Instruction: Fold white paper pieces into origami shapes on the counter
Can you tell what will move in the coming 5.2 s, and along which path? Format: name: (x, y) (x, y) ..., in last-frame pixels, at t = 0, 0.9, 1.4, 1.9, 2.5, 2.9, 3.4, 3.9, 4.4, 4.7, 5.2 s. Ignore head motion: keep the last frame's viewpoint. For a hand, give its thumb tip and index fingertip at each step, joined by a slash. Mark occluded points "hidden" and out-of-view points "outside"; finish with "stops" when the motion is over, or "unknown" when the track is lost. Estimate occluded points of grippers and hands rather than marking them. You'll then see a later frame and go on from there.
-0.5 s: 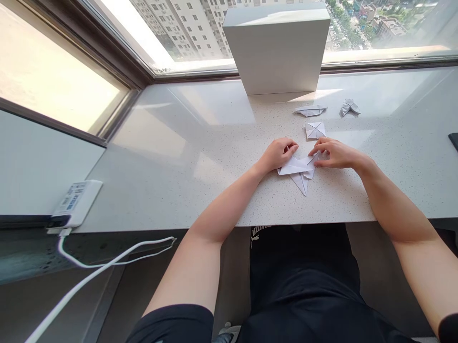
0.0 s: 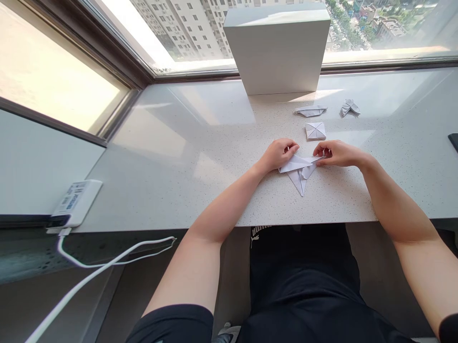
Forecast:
white origami heart: (309, 169) (311, 169) (319, 163) (325, 152) (294, 138) (296, 136) (288, 124) (290, 125) stops
white origami heart: (294, 164) (295, 164) (294, 168) (294, 169) (296, 167) (296, 167) (294, 165) (295, 166) (295, 155) (299, 143) (308, 137)
left hand: (297, 147)/(298, 151) (300, 148)/(298, 154) (301, 154)/(298, 159) (302, 156)/(299, 160) (305, 152)/(304, 149) (305, 148)/(304, 150) (294, 131)/(290, 134) (295, 132)/(287, 134) (294, 132)/(287, 134) (295, 132)/(288, 133) (297, 136)/(289, 135)
right hand: (314, 166)/(316, 159) (317, 168)/(318, 164) (325, 158)/(328, 160) (330, 141)/(335, 146) (301, 148)/(304, 149) (298, 147)/(301, 153) (292, 175)/(298, 162) (296, 174)/(300, 166) (295, 156)/(309, 161) (301, 146)/(306, 151) (301, 148)/(306, 144)

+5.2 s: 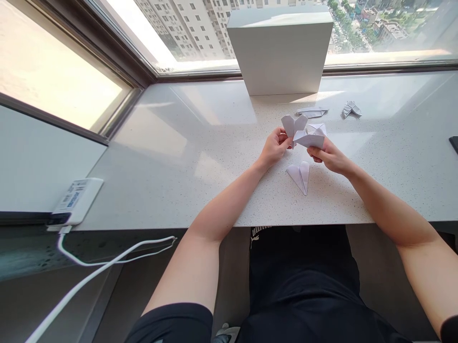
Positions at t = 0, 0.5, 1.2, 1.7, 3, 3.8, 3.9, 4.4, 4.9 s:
white origami heart: (293, 125) (300, 127) (297, 128) (287, 125) (296, 134) hidden hidden hidden hidden
white origami heart: (309, 138) (298, 141) (302, 130) (291, 127) (301, 137) hidden hidden hidden hidden
white origami heart: (300, 176) (300, 176) (300, 176) (301, 175) (315, 138) (307, 137) stops
left hand: (298, 137)/(290, 135) (306, 149)/(298, 138) (302, 140)/(302, 138) (295, 133)/(290, 132) (305, 146)/(303, 142) (307, 148)/(305, 147) (308, 146)/(305, 146) (304, 141)/(304, 146) (305, 143)/(300, 151)
right hand: (302, 149)/(308, 145) (301, 145)/(308, 144) (298, 148)/(308, 144) (301, 181)/(298, 167) (307, 146)/(319, 137) (303, 144)/(308, 146) stops

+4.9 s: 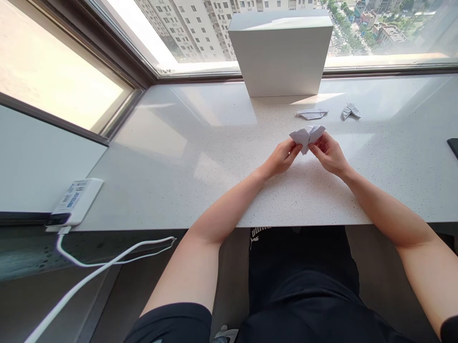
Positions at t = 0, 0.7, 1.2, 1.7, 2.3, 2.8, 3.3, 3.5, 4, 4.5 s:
white origami heart: (307, 138) (305, 142) (304, 143) (304, 143) (305, 140) (341, 120) (349, 127) stops

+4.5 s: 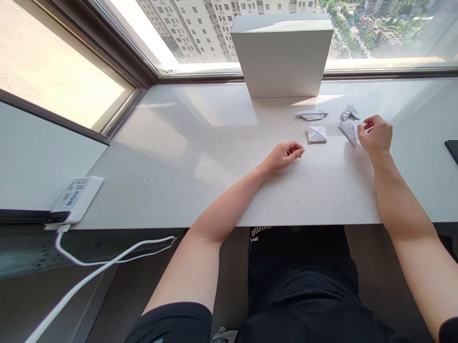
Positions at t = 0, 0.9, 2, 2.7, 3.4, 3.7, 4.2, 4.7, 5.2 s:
white origami heart: (350, 131) (350, 131) (350, 131) (350, 131) (350, 131) (350, 131) (350, 131) (334, 144) (322, 155)
square origami piece: (317, 134) (317, 134) (317, 134) (317, 134) (317, 134) (317, 134) (317, 134) (306, 162) (305, 166)
white origami boat: (312, 116) (312, 116) (312, 116) (312, 116) (312, 116) (312, 116) (305, 117) (277, 122) (285, 123)
winged origami piece: (350, 112) (350, 112) (350, 112) (350, 112) (350, 112) (350, 112) (333, 123) (317, 133) (302, 142)
left hand: (304, 150)/(302, 154) (302, 156)/(302, 159) (301, 156)/(302, 159) (301, 156)/(302, 159) (302, 153)/(301, 158) (301, 146)/(300, 150) (306, 157)/(305, 135) (310, 161)/(300, 129) (306, 155)/(297, 128)
right hand: (356, 128)/(360, 125) (302, 166)/(302, 167) (301, 165)/(302, 167) (301, 165)/(302, 167) (337, 126)/(337, 128) (361, 111)/(361, 114) (319, 111)/(323, 106) (292, 142)/(287, 137) (316, 136)/(317, 125)

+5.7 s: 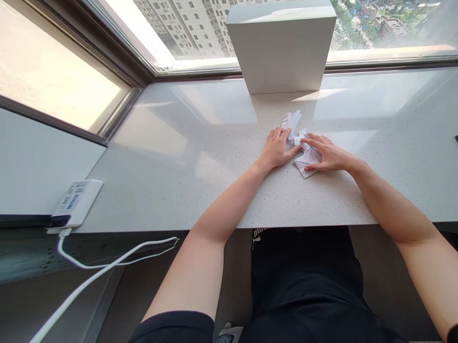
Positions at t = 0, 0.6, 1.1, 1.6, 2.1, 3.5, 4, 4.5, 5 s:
square origami piece: (306, 167) (305, 163) (308, 166) (319, 144) (299, 152) (298, 165) stops
left hand: (302, 147)/(294, 133) (303, 146)/(293, 130) (295, 146)/(293, 137) (292, 138)/(288, 135) (298, 139)/(289, 122) (301, 143)/(291, 124) (300, 134)/(295, 120) (276, 116)/(275, 111) (285, 126)/(279, 118)
right hand: (301, 169)/(297, 141) (300, 157)/(296, 130) (308, 163)/(308, 140) (315, 136)/(318, 130) (304, 143)/(301, 136) (300, 149)/(299, 132) (303, 140)/(305, 118) (313, 129)/(317, 106) (301, 153)/(303, 121)

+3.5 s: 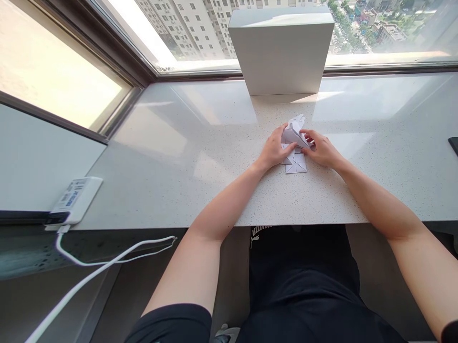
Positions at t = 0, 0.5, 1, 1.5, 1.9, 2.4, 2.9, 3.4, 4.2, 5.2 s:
square origami piece: (296, 164) (296, 164) (296, 164) (296, 164) (295, 162) (299, 155) stops
left hand: (299, 144)/(290, 125) (299, 135)/(294, 121) (275, 117)/(274, 112) (284, 126)/(278, 119) (295, 150)/(288, 136) (293, 165)/(292, 137) (287, 144)/(286, 144) (270, 115)/(276, 128) (292, 146)/(288, 128) (295, 142)/(288, 129)
right hand: (298, 150)/(297, 133) (301, 140)/(303, 119) (311, 130)/(315, 108) (299, 153)/(302, 122) (298, 169)/(291, 147) (304, 148)/(297, 142) (315, 133)/(314, 125) (307, 142)/(306, 130) (308, 143)/(306, 130) (314, 131)/(314, 120)

